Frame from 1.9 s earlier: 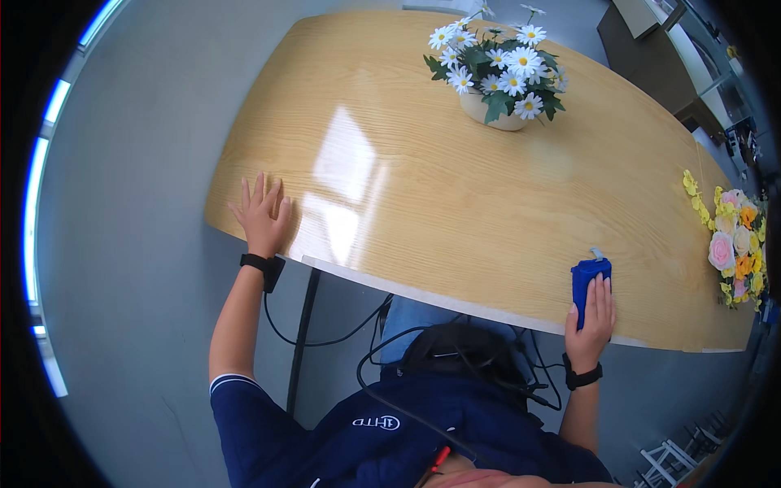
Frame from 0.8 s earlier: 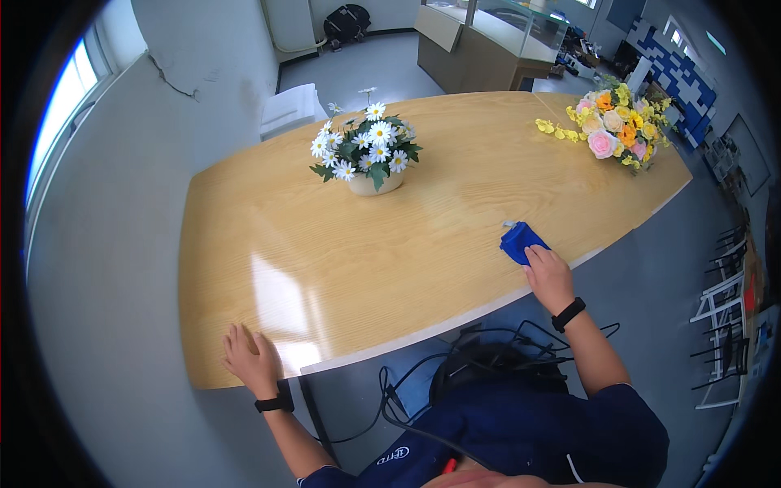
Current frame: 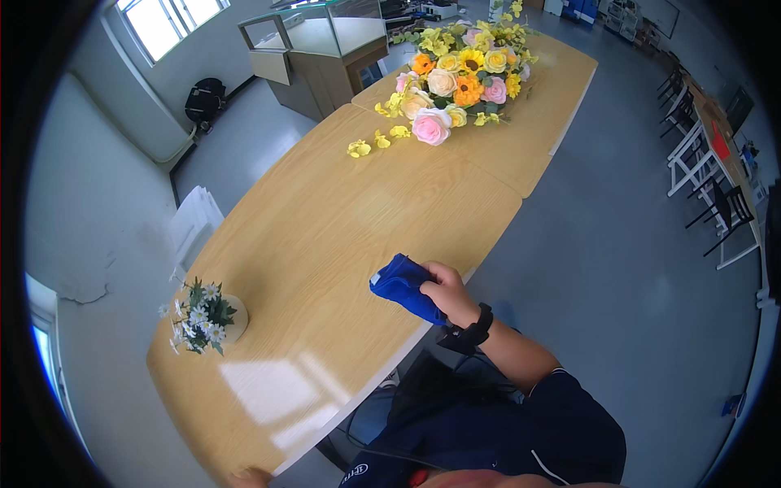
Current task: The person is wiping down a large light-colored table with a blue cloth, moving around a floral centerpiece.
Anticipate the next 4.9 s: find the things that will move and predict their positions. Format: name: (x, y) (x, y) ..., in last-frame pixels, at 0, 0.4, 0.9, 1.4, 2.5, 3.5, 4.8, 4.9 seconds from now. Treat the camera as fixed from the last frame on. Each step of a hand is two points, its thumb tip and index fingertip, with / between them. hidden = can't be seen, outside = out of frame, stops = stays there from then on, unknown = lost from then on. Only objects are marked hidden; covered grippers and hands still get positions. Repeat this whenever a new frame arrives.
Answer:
folded blue cloth: (408, 288) (586, 240) (631, 331) (610, 429) (653, 105) (440, 199) (530, 161) (530, 158)
left hand: (253, 471)/(239, 477) (265, 458)/(255, 467) (320, 359)/(307, 361) (336, 359)/(336, 363) (642, 101)/(638, 109) (433, 185)/(422, 196) (544, 175)/(538, 153) (547, 175)/(543, 153)
right hand: (426, 286)/(417, 277) (600, 229)/(587, 228) (635, 326)/(639, 328) (617, 425)/(612, 434) (663, 99)/(652, 98) (716, 189)/(712, 190) (692, 294)/(687, 299) (685, 296)/(679, 304)

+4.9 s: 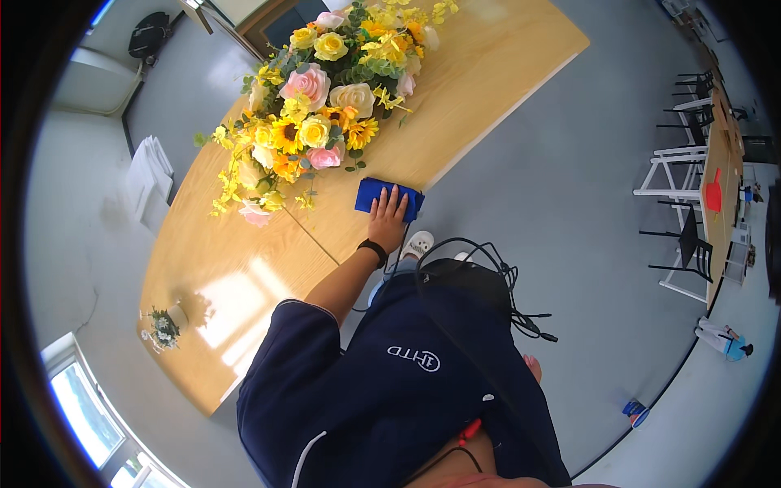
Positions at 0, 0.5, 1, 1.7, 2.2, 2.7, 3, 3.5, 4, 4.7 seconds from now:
folded blue cloth: (388, 199) (381, 150) (391, 136) (402, 106) (402, 76) (453, 99) (474, 112) (455, 89) (416, 41) (480, 59)
left hand: (403, 219)/(406, 195) (404, 163)/(394, 139) (414, 144)/(401, 123) (423, 110)/(408, 92) (413, 79)/(395, 72) (472, 113)/(467, 91) (489, 131)/(488, 108) (477, 99)/(466, 81) (429, 47)/(413, 36) (500, 68)/(490, 52)
right hand: (536, 358)/(532, 356) (550, 328)/(548, 326) (594, 307)/(591, 305) (597, 256)/(595, 255) (585, 279)/(582, 280) (588, 279)/(584, 279) (583, 286)/(579, 286) (581, 285)/(577, 286) (608, 216)/(605, 217) (615, 213)/(613, 213)

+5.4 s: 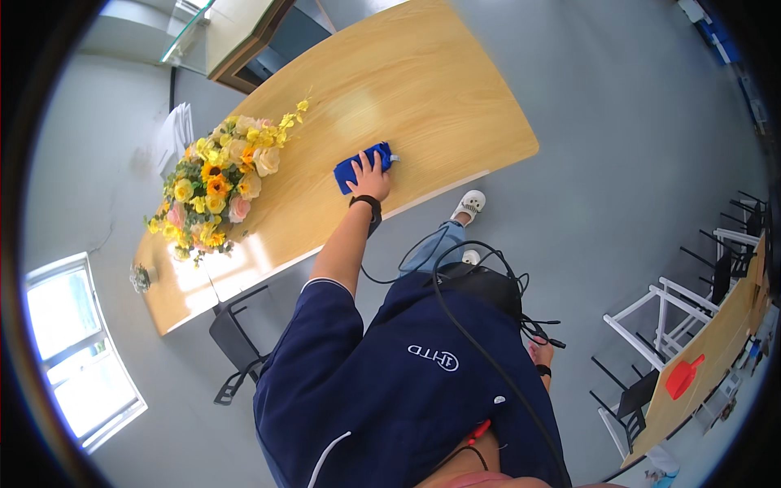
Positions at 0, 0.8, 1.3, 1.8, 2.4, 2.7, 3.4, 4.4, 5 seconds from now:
folded blue cloth: (362, 167) (350, 120) (432, 181) (426, 155) (389, 81) (436, 99) (501, 163) (461, 73) (453, 50)
left hand: (386, 173)/(376, 152) (371, 124)/(361, 107) (455, 193)/(445, 169) (448, 162)/(435, 141) (412, 78)/(395, 68) (458, 110)/(447, 89) (510, 145)/(489, 151) (473, 60)/(451, 62) (455, 39)/(438, 49)
right hand: (540, 339)/(541, 334) (572, 305)/(572, 301) (617, 275)/(614, 273) (617, 302)/(615, 301) (657, 213)/(656, 212) (656, 173)/(653, 174) (627, 55)/(626, 58) outside outside

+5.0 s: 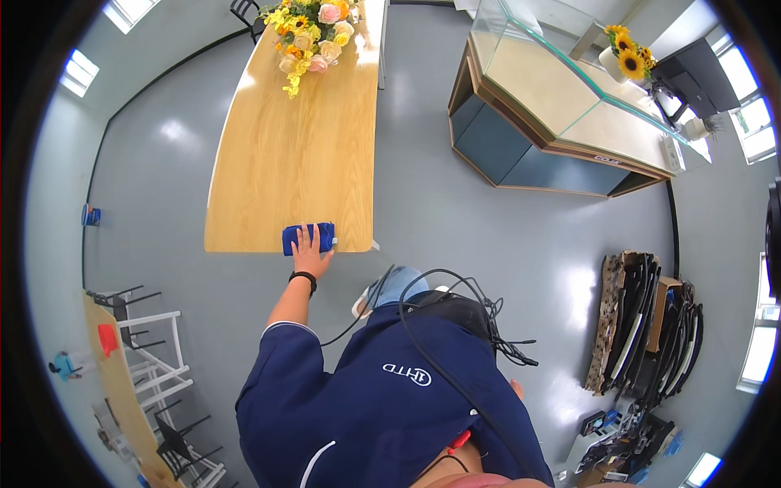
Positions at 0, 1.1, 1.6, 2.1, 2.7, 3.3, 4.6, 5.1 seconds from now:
folded blue cloth: (309, 238) hidden (307, 144) (312, 112) (325, 94) (333, 194) hidden (346, 169)
right hand: (515, 379)/(514, 378) (535, 199)/(533, 201) (498, 118)/(496, 117) (437, 34)/(435, 38) (404, 29)/(403, 32) (393, 54)/(391, 56) (454, 7)/(456, 10) (351, 50)/(338, 49)

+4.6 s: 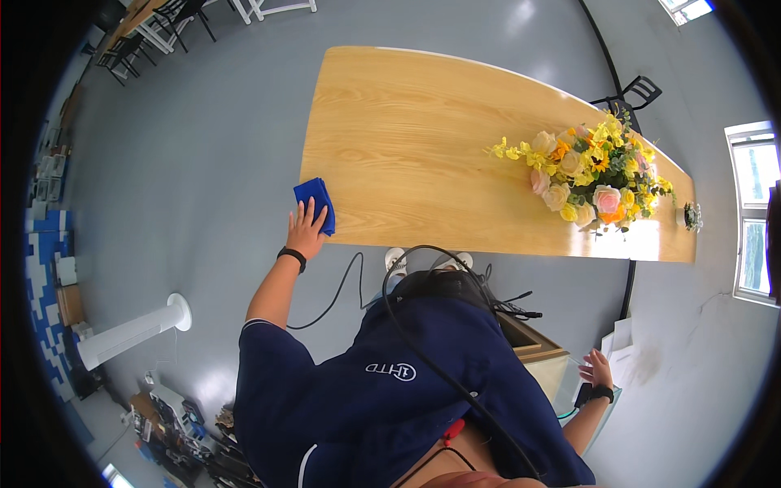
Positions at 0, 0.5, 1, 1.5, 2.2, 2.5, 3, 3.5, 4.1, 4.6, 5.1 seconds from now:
folded blue cloth: hidden (406, 209) (431, 216) (459, 217) (586, 240) (619, 242) (626, 243) (625, 243) (625, 209) (622, 230) (620, 234)
right hand: (593, 349)/(592, 349) (550, 229)/(555, 213) (427, 216)/(438, 192) (453, 225)/(462, 204) (587, 241)/(594, 232) (617, 239)/(625, 234) (618, 245)/(623, 242) (618, 247)/(626, 245) (617, 221)/(623, 210) (616, 243)/(621, 230) (621, 239)/(620, 230)

